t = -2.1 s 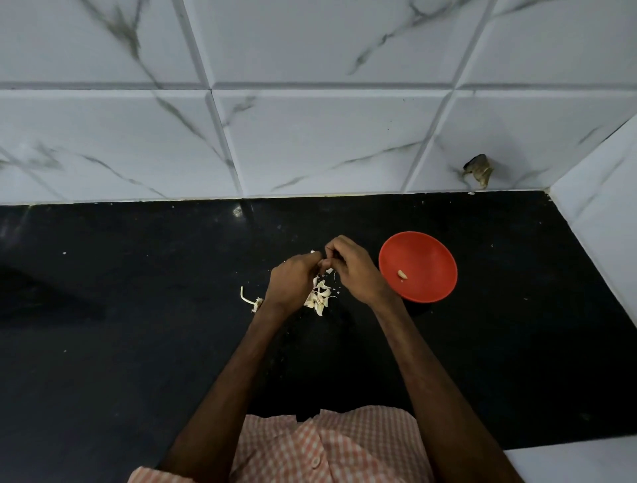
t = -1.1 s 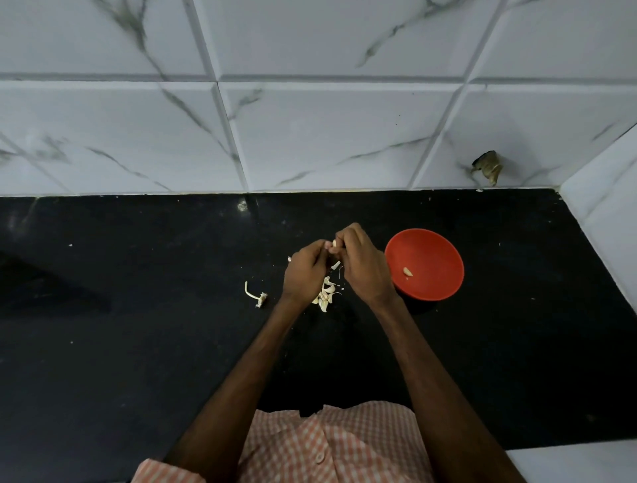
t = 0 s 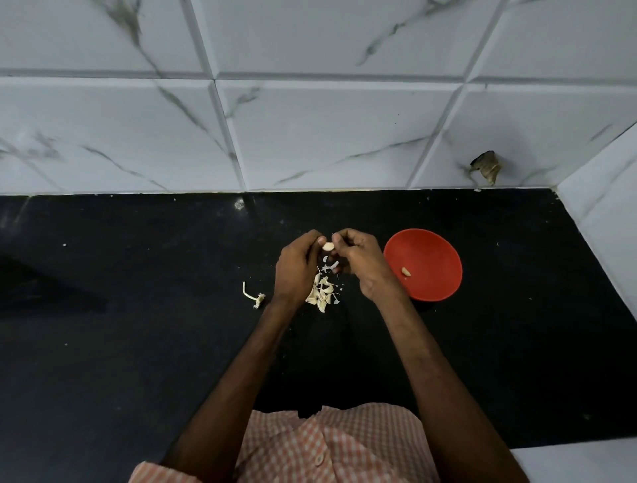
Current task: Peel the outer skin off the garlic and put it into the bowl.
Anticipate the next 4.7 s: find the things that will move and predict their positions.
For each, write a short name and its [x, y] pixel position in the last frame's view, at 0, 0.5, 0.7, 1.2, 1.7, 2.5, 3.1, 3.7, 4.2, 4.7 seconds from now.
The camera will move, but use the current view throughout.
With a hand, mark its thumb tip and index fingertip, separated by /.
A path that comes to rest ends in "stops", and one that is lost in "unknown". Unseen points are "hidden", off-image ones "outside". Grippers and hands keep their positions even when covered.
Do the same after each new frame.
garlic clove: [328, 246] [323, 235] [324, 237] [322, 236] [319, 239] [327, 231] [323, 225] [337, 233] [340, 238] [327, 228]
left hand: [320, 238]/[325, 250] [313, 230]/[321, 251] [319, 232]/[320, 253] [326, 244]/[325, 251] [327, 250]/[320, 257] [316, 228]/[330, 245] [316, 230]/[317, 225] [334, 239]/[333, 242] [332, 242]/[333, 247] [321, 234]/[324, 229]
right hand: [332, 238]/[326, 245] [331, 229]/[329, 225] [328, 235]/[333, 230] [327, 233]/[328, 232] [321, 233]/[325, 234] [332, 234]/[335, 236] [336, 226]/[331, 229] [344, 227]/[338, 237] [342, 235]/[338, 235] [335, 231]/[326, 232]

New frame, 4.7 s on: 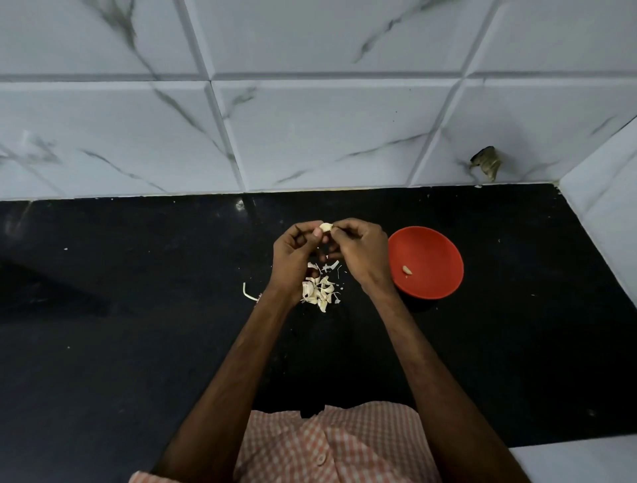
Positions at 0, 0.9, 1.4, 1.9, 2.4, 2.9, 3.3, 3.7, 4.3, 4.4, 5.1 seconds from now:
garlic clove: [325, 227] [329, 231] [328, 234] [324, 243] [324, 259] [319, 239] stops
left hand: [319, 233]/[323, 228] [324, 235]/[323, 236] [324, 240]/[328, 246] [316, 238]/[323, 257] [319, 250]/[314, 263] [311, 235]/[313, 257] [314, 239]/[318, 243] [316, 243]/[321, 246] [314, 240]/[320, 244] [315, 241]/[319, 246] [316, 238]/[326, 249]
right hand: [333, 230]/[324, 231] [327, 231]/[328, 234] [331, 234]/[333, 238] [326, 241]/[330, 245] [327, 254]/[329, 257] [317, 240]/[321, 237] [327, 238]/[322, 236] [332, 236]/[328, 240] [329, 239]/[323, 242] stops

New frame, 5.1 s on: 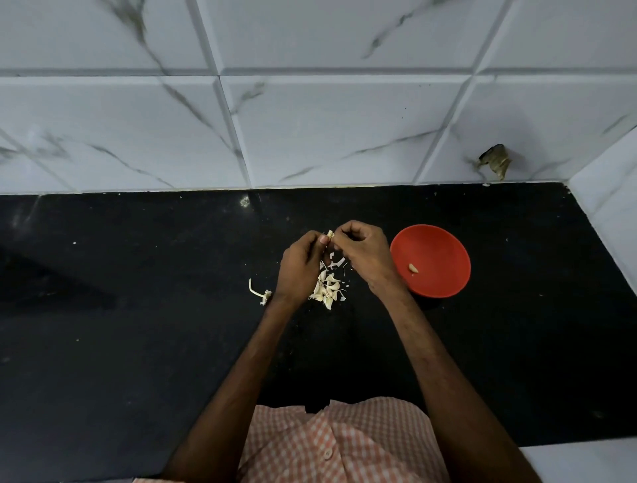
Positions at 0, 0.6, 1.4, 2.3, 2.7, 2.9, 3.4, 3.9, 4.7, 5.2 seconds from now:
left hand: [323, 235]/[333, 247] [317, 232]/[329, 252] [322, 233]/[326, 253] [331, 237]/[324, 249] [321, 233]/[322, 251] [317, 232]/[319, 251] [325, 241]/[328, 236] [328, 240]/[331, 237] [333, 245]/[332, 241] [332, 249]/[329, 248]
right hand: [333, 235]/[331, 241] [330, 241]/[327, 248] [339, 235]/[335, 224] [333, 230]/[334, 237] [332, 227]/[331, 234] [329, 231]/[329, 235] [328, 240]/[339, 239] [329, 243]/[339, 244] [334, 242]/[335, 241] [341, 240]/[340, 238]

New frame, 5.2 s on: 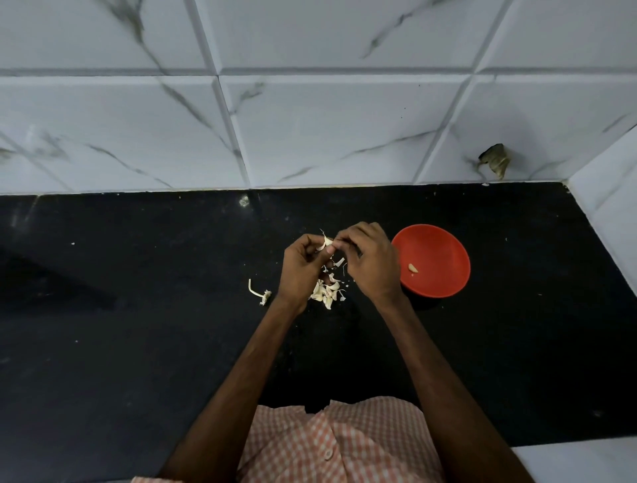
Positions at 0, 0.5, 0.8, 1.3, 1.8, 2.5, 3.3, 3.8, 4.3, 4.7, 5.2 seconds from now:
left hand: [332, 249]/[329, 248] [334, 250]/[335, 241] [329, 248]/[330, 244] [330, 249]/[333, 243] [325, 248]/[327, 240] [331, 248]/[330, 240] [325, 251]/[325, 245] [320, 249]/[329, 245] [323, 249]/[333, 248] [326, 251]/[333, 248] [318, 249]/[324, 245]
right hand: [340, 240]/[340, 238] [348, 232]/[347, 231] [342, 235]/[337, 235] [347, 231]/[343, 230] [325, 247]/[330, 243] [335, 238]/[335, 241] [356, 232]/[355, 233] [337, 238]/[337, 234] [333, 243]/[336, 240] [333, 243]/[334, 244] [335, 250]/[335, 250]

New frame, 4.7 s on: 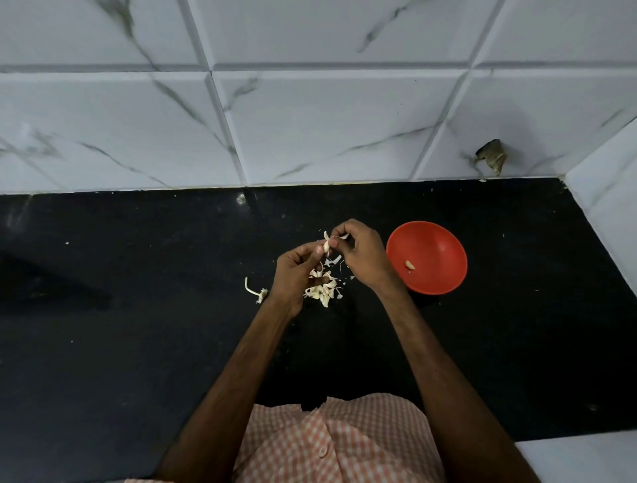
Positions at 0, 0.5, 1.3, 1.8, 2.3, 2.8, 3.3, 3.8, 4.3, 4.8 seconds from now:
garlic clove: [326, 246] [313, 240] [320, 244] [324, 243] [324, 254] [326, 248] [313, 240] [316, 240] [337, 239] [410, 264]
left hand: [322, 249]/[330, 246] [314, 247]/[320, 243] [320, 252]/[325, 247] [320, 248]/[326, 245] [323, 257]/[328, 255] [327, 251]/[332, 245] [314, 244]/[320, 236] [315, 245]/[319, 241] [339, 247]/[338, 244] [341, 252]/[352, 248]
right hand: [329, 241]/[330, 241] [332, 247]/[332, 248] [321, 245]/[326, 246] [340, 241]/[333, 236] [325, 254]/[327, 252] [333, 243]/[330, 244] [330, 245]/[330, 246] [325, 241]/[324, 237] [342, 243]/[340, 236] [415, 265]/[413, 259]

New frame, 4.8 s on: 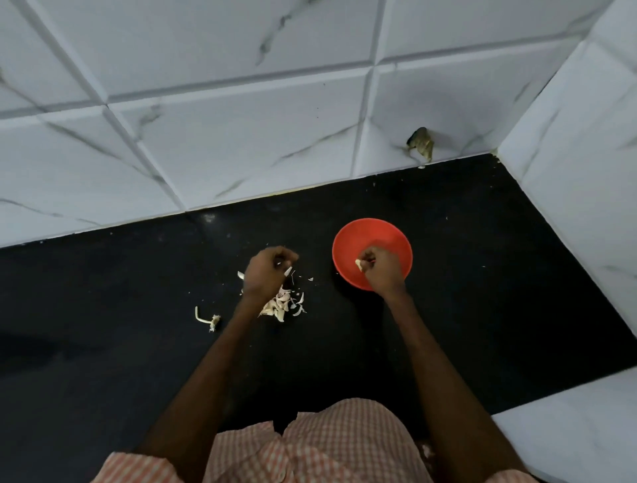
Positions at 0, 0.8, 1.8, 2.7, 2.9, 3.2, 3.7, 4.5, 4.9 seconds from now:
garlic clove: hidden hidden [262, 280] [264, 277] [262, 277] [264, 275] [261, 271] [257, 271] [261, 264]
left hand: [287, 264]/[296, 258] [258, 305]/[251, 305] [267, 282]/[265, 283] [267, 282]/[267, 286] [265, 282]/[267, 290] [264, 275]/[274, 290] [261, 272]/[266, 289] [256, 266]/[258, 287] [266, 270]/[268, 288]
right hand: [364, 263]/[361, 258] [267, 277]/[262, 261] [271, 278]/[264, 275] [267, 269]/[270, 280] [265, 268]/[270, 275] [265, 261]/[273, 281] [262, 257]/[268, 281] [258, 264]/[251, 267] [261, 248]/[251, 265]

